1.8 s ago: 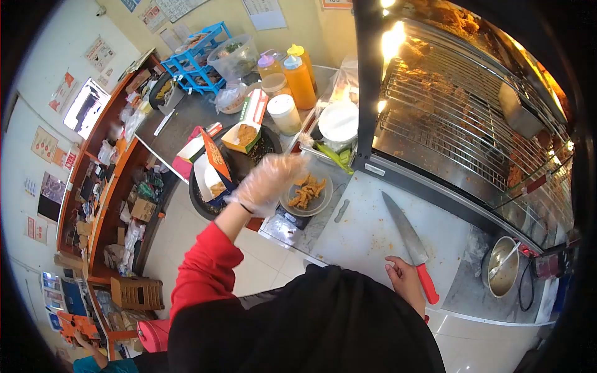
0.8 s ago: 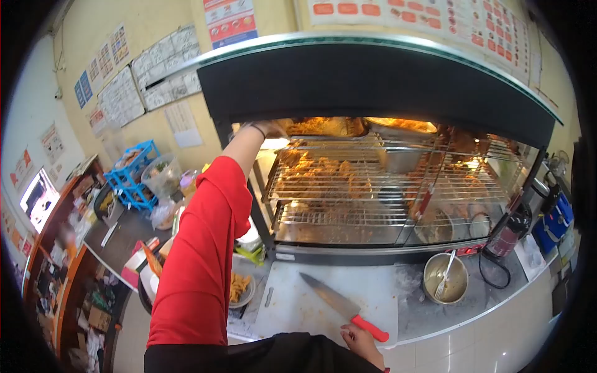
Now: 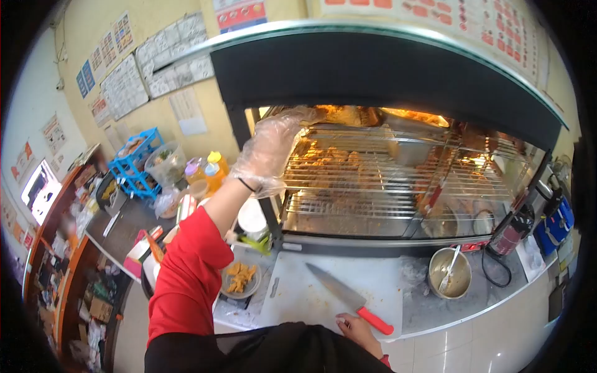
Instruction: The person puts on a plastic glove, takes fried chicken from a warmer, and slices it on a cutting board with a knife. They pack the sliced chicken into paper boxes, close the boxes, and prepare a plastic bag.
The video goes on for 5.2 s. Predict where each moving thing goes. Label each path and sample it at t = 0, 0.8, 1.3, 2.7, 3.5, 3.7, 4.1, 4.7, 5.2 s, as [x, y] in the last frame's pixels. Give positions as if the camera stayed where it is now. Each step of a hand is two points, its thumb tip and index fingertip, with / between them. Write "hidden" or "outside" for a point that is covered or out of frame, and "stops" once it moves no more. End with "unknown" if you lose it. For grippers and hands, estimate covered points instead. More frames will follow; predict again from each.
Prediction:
clear plastic bowl: [240, 278] [240, 278] [240, 278] [240, 278] [240, 278] [240, 278] [239, 277] [154, 214] [132, 234]
fried chicken pieces: [241, 276] [241, 276] [241, 276] [241, 276] [242, 276] [243, 276] [244, 276] [166, 211] [138, 239]
left hand: [299, 131]/[302, 117] [190, 265]/[193, 252] [178, 276]/[177, 262] [310, 107]/[307, 106] [278, 201]/[280, 187] [245, 264]/[244, 253] [158, 300]/[152, 291] [121, 274]/[126, 277] [137, 257]/[142, 261]
right hand: [338, 323]/[338, 317] [320, 310]/[321, 304] [268, 292]/[274, 287] [358, 319]/[356, 317] [318, 310]/[317, 307] [289, 301]/[287, 299] [258, 280]/[264, 272] [171, 211]/[174, 203] [135, 227]/[134, 219]

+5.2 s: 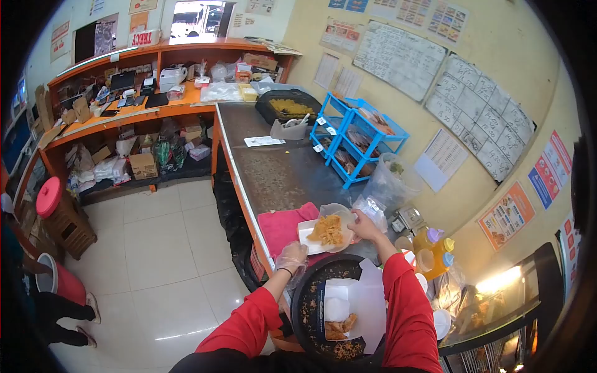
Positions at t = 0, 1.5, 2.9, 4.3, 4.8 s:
clear plastic bowl: [335, 227] [389, 368] stops
sliding glass warmer door with red handle: hidden hidden hidden [494, 370] [483, 346]
fried chicken pieces: [326, 231] [313, 235] stops
left hand: [304, 246]/[300, 250] [322, 351]/[357, 327] outside outside/[358, 369] [337, 278]/[338, 265]
right hand: [348, 227]/[349, 213] outside/[404, 372] outside [490, 370]/[493, 369] [474, 347]/[477, 347]

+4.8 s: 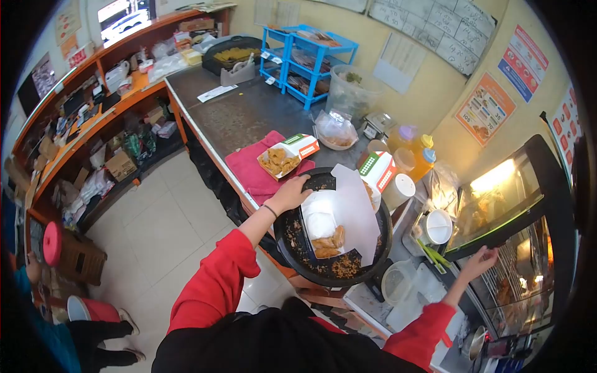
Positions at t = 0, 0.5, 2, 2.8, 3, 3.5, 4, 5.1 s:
orange Mang Katsu meal box: [328, 224] [339, 231] [246, 105] stops
left hand: [310, 192]/[308, 179] [309, 198]/[310, 200] [230, 95]/[231, 98] [228, 78]/[230, 78] [251, 51]/[253, 49] [280, 58]/[281, 56] [278, 50]/[278, 50] [236, 98]/[239, 95]
right hand: [481, 248]/[486, 249] [351, 256]/[352, 256] [257, 112]/[260, 116] [241, 140]/[242, 140] [236, 138]/[247, 136] [239, 133]/[253, 133] [244, 119]/[257, 118] [241, 104]/[251, 103]

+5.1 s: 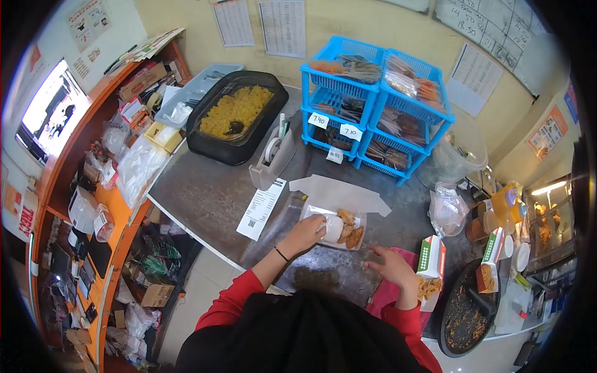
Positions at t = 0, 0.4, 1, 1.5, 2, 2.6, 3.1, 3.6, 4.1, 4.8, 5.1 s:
orange Mang Katsu meal box: [334, 224] [338, 225] [332, 219] [334, 226] [333, 231] [332, 231] [333, 229] [322, 210] stops
left hand: [326, 233]/[324, 222] [328, 242]/[335, 216] [320, 208]/[308, 195] [318, 220]/[308, 203] [315, 220]/[307, 216] [318, 255]/[323, 224] [318, 251]/[322, 228] [313, 231]/[316, 215] stops
right hand: [367, 264]/[370, 247] [382, 216]/[390, 195] [352, 228]/[365, 218] [353, 232]/[364, 218] [355, 237]/[359, 226] [338, 259]/[339, 238] [343, 254]/[340, 241] [262, 162]/[261, 169] [258, 182]/[258, 186] [315, 217]/[311, 224] [336, 233]/[335, 241]

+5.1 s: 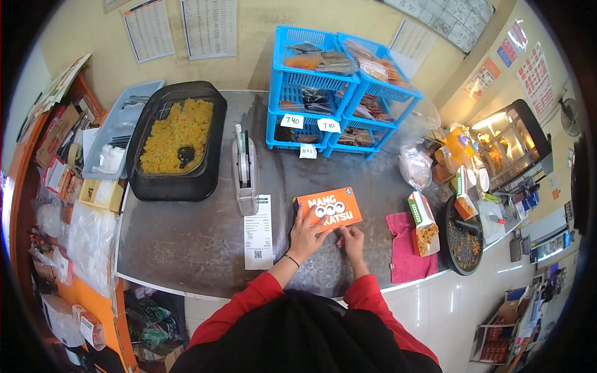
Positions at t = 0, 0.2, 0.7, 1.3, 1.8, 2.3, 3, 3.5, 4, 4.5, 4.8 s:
orange Mang Katsu meal box: [328, 210] [329, 210] [326, 211] [326, 211] [331, 201] [320, 174] stops
small white chicken bites box: [424, 227] [424, 227] [424, 227] [424, 227] [424, 226] [350, 240] [324, 244] [323, 244] [321, 235] [293, 244] [234, 270]
fried chicken pieces: [426, 239] [426, 239] [426, 239] [426, 239] [426, 236] [353, 254] hidden hidden hidden hidden hidden
left hand: [330, 231]/[326, 218] [330, 231]/[327, 217] [283, 260]/[277, 245] [268, 271]/[262, 259] [320, 224]/[325, 206] [344, 222]/[320, 200] [303, 253]/[308, 243] [325, 269]/[327, 252] [334, 256]/[331, 234] [300, 266]/[294, 249] [241, 270]/[207, 257]
right hand: [341, 226]/[344, 233] [345, 230]/[352, 228] [292, 239]/[293, 235] [312, 229]/[312, 220] [416, 251]/[419, 248] [347, 273]/[351, 267] [350, 250]/[342, 239] [337, 260]/[340, 244] [336, 250]/[333, 238] [308, 232]/[319, 216] [248, 254]/[247, 236]

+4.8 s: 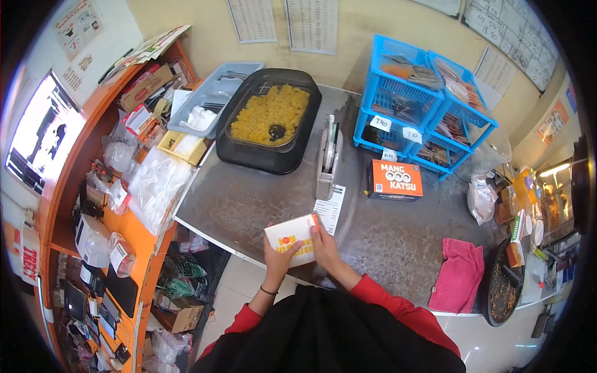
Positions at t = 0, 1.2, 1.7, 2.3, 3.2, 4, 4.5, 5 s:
small white chicken bites box: [294, 241] [259, 217] [277, 206] [313, 228] [395, 224] [395, 224] [409, 213] [427, 217]
white and green box with a cutlet: [517, 242] [517, 242] [517, 242] [517, 242] [517, 242] [517, 242] [518, 244] [475, 258]
left hand: [301, 243]/[272, 223] [259, 217]/[253, 210] [268, 203]/[278, 199] [299, 223]/[315, 224] [326, 256]/[323, 241] [346, 253]/[344, 241] [404, 237]/[407, 219] [448, 250]/[438, 228]
right hand: [313, 228]/[317, 213] [322, 189]/[322, 190] [292, 229]/[293, 230] [321, 247]/[334, 227] [332, 219]/[332, 218] [510, 272]/[512, 272] [516, 265]/[512, 265] [476, 296]/[476, 286]

